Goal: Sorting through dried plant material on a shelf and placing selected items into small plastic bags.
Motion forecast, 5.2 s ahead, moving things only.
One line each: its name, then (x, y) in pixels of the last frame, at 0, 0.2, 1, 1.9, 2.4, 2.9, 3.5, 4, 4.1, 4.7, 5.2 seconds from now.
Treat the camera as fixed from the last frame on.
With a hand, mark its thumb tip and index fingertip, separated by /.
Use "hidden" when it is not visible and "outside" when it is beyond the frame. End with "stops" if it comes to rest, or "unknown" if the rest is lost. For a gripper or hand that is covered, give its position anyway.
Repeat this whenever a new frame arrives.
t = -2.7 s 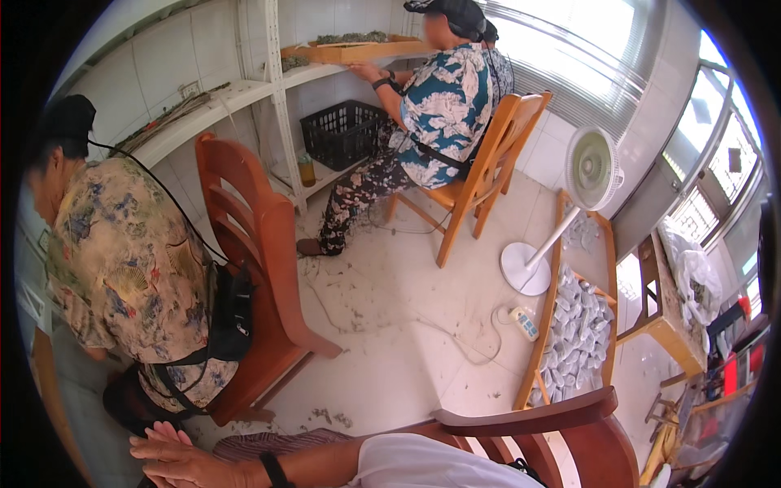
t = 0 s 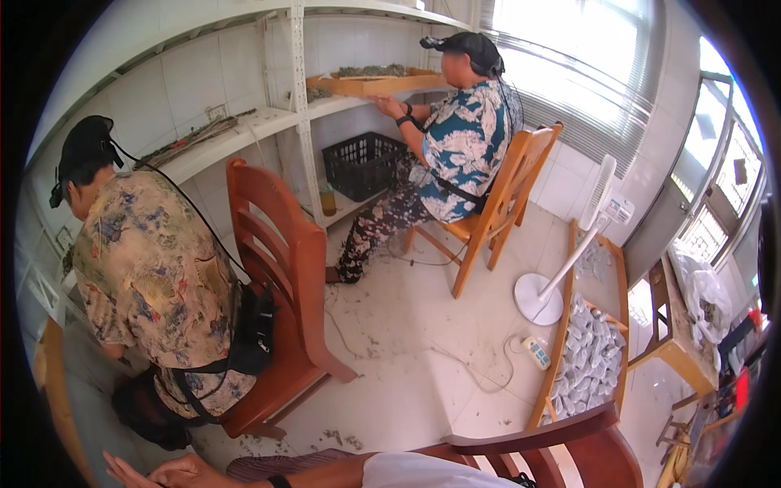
right hand: (158, 474)/(156, 483) (161, 472)/(164, 482) (176, 487)/outside outside/(148, 476) (185, 443)/(149, 448) (176, 447)/(158, 467) (143, 436)/(131, 463) (116, 409)/(103, 438) (111, 410)/(101, 441) (129, 415)/(112, 445) (140, 423)/(124, 438)

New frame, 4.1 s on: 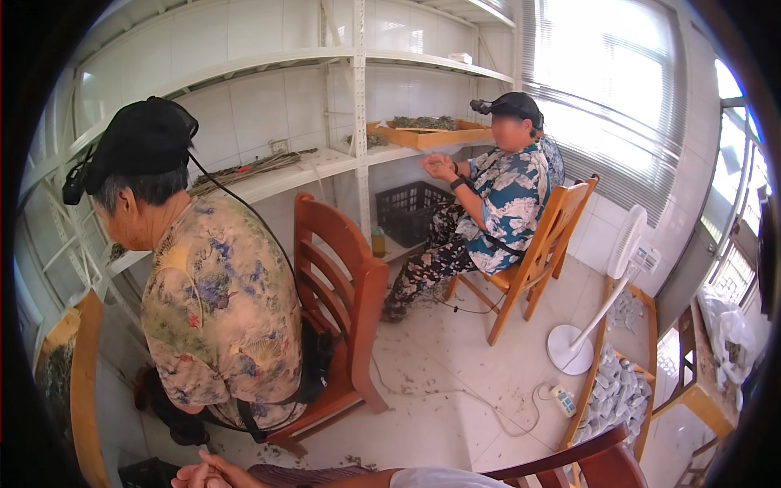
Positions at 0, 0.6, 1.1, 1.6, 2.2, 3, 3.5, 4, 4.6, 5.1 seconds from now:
left hand: (211, 479)/(213, 470) outside/(201, 481) outside/(240, 467) outside/(246, 475) outside/(266, 487) outside/(222, 487) (245, 479)/(224, 468) (255, 478)/(231, 466) outside/(226, 485) (256, 478)/(235, 471)
right hand: (201, 452)/(182, 479) (212, 453)/(188, 479) (238, 465)/(213, 476) outside outside outside outside/(216, 486) outside/(227, 487) outside outside

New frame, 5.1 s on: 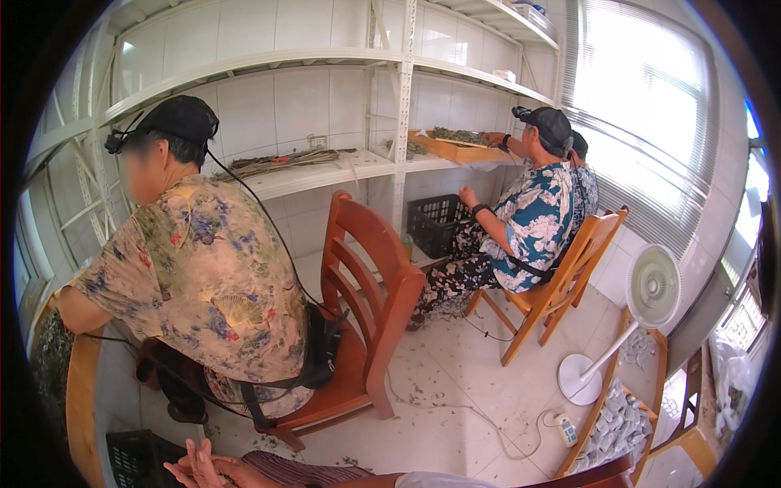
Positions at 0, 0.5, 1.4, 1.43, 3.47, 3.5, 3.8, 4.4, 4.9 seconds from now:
left hand: (219, 454)/(199, 442) (200, 478)/(181, 442) (196, 469)/(179, 447) (197, 471)/(179, 449) outside outside outside outside/(193, 487) (201, 486)/(182, 476)
right hand: (205, 468)/(189, 473) (179, 456)/(165, 465) (184, 455)/(171, 467) (184, 455)/(171, 467) outside/(171, 479) (218, 486)/(182, 468) (213, 434)/(154, 451) (193, 457)/(160, 476) (191, 474)/outside

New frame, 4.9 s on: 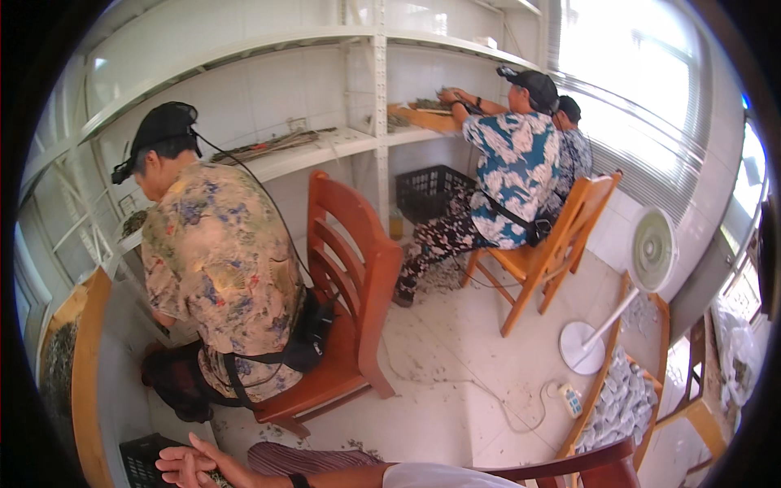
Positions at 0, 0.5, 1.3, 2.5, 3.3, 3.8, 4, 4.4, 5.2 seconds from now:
small clump of dried leaves: (217, 478) hidden hidden outside outside outside outside outside outside
left hand: (198, 456)/(181, 448) (176, 464)/(158, 449) (186, 467)/(179, 461) outside outside outside outside outside outside
right hand: (187, 441)/(170, 466) (184, 457)/(177, 472) (182, 468)/(189, 483) (180, 453)/(202, 481) (183, 472)/outside (184, 476)/outside (185, 470)/outside (183, 476)/outside (197, 474)/outside

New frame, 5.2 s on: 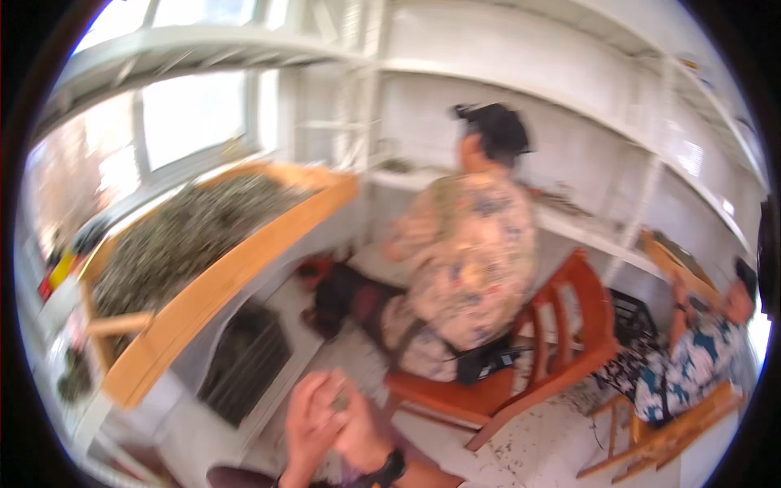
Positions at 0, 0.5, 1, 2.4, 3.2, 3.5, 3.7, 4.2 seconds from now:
small clump of dried leaves: (339, 400) (320, 398) (323, 403) hidden (282, 422) (285, 431) (290, 435) (280, 459)
small clear zip bag: hidden hidden hidden (77, 338) (38, 314) hidden hidden (155, 477)
left hand: (346, 416)/(322, 385) (326, 403)/(312, 381) (232, 419)/(222, 398) (76, 316)/(75, 328) (32, 295)/(36, 302) unknown
right hand: (340, 380)/(330, 397) (324, 368)/(319, 395) (308, 368)/(320, 393) (270, 401)/(274, 412) (268, 404)/(277, 416) (268, 405)/(276, 420) (266, 406)/(284, 426) (251, 439)/(271, 458)

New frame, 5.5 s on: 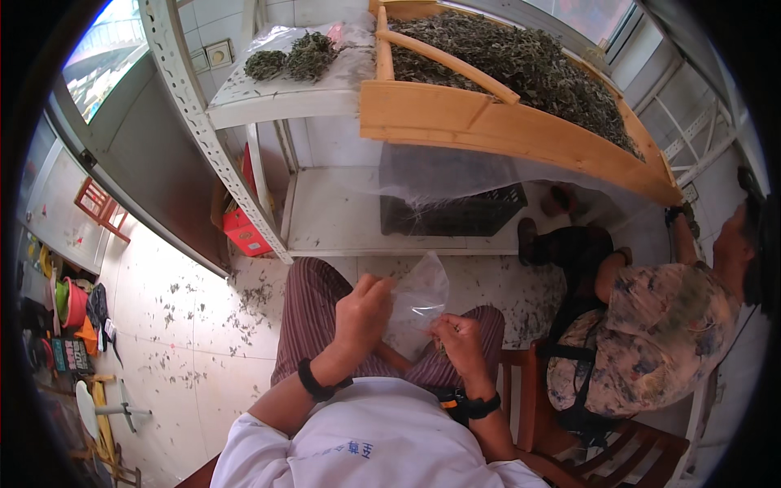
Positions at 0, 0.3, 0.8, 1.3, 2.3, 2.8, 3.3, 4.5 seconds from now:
small clump of dried leaves: (441, 345) (462, 352) (455, 343) (449, 335) (443, 319) (430, 316) (425, 310) hidden
small clear zip bag: (416, 301) (420, 306) (412, 304) (406, 288) (425, 290) (418, 296) (413, 293) (406, 292)
left hand: (388, 297)/(392, 286) (402, 314)/(408, 302) (417, 336)/(422, 321) (421, 354)/(430, 331) (417, 365)/(426, 340) (417, 346)/(414, 338) (412, 340)/(410, 336) (410, 319)/(409, 310)
right hand: (436, 321)/(426, 329) (458, 318)/(444, 319) (423, 313)/(414, 310) (443, 307)/(427, 295) (459, 289)/(436, 284) (434, 296)/(423, 294) (423, 315)/(416, 292) (403, 302)/(392, 291)

